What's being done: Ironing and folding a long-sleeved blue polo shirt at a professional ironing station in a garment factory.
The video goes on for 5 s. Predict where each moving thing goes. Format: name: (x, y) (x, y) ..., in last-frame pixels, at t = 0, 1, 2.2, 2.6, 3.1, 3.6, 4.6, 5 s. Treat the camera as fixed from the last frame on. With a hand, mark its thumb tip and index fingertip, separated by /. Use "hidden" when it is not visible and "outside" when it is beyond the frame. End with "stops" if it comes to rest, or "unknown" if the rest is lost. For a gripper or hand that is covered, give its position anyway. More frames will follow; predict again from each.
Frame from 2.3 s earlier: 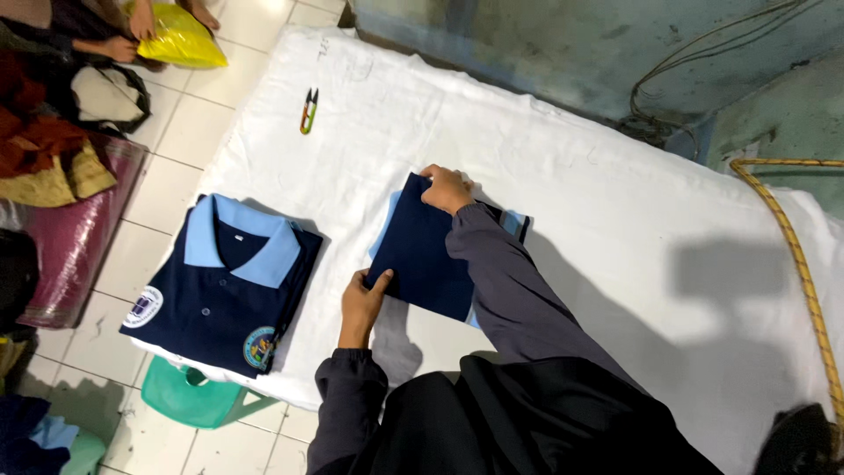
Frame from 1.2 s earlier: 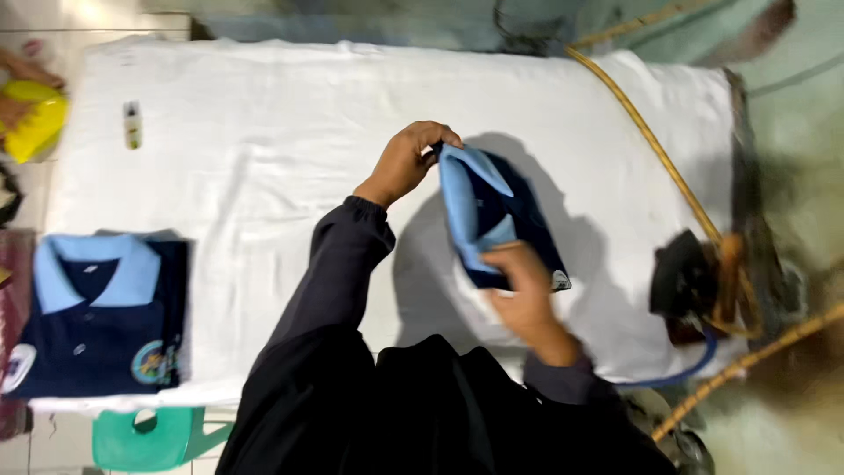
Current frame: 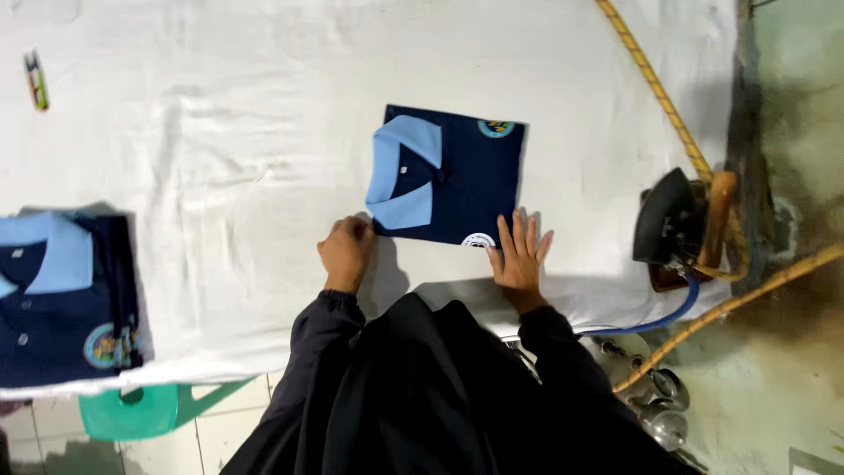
black steam iron with wooden handle: (681, 222) (681, 222) (681, 222) (681, 222) (679, 218) (617, 199) (470, 161) (498, 163)
left hand: (370, 231)/(362, 224) (413, 181)/(424, 159) (395, 119)/(387, 114) (412, 176)/(401, 145) (390, 225)/(349, 201) (383, 227)/(340, 201) (384, 231)/(374, 208) (383, 230)/(373, 207)
right hand: (486, 242)/(500, 211) (427, 187)/(425, 156) (419, 189)/(422, 154) (505, 195)/(525, 170) (691, 232)/(743, 219) (621, 199)/(645, 171) (487, 152)/(486, 150) (517, 160)/(520, 156)

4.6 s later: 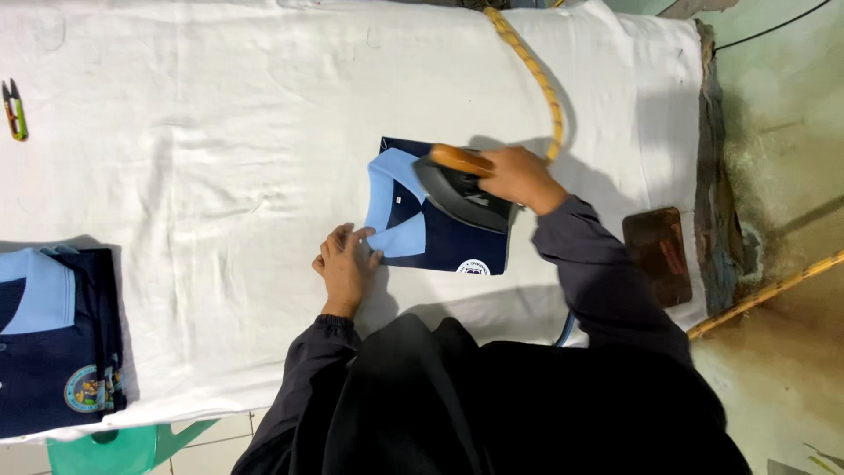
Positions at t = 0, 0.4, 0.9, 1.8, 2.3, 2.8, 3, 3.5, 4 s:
folded navy polo shirt with light blue collar: (439, 211) (439, 211) (439, 211) (439, 211) (439, 211) (439, 211) (439, 211) (431, 204) (339, 275)
black steam iron with wooden handle: (464, 187) (491, 189) (425, 251) (494, 248) (525, 235) (645, 255) (656, 262) stops
left hand: (380, 257)/(370, 234) (379, 256)/(369, 232) (355, 238)/(353, 231) (387, 274)/(384, 242) (384, 275)/(378, 244) (380, 269)/(362, 256) (376, 262)/(362, 257) (394, 242)/(380, 239) (277, 345)/(265, 323)
right hand: (485, 181)/(483, 179) (511, 188)/(513, 183) (439, 268)/(430, 250) (530, 256)/(528, 247) (562, 250)/(559, 236) (660, 267)/(732, 242) (662, 254)/(730, 236) (424, 162)/(427, 126) (378, 229)/(369, 201)

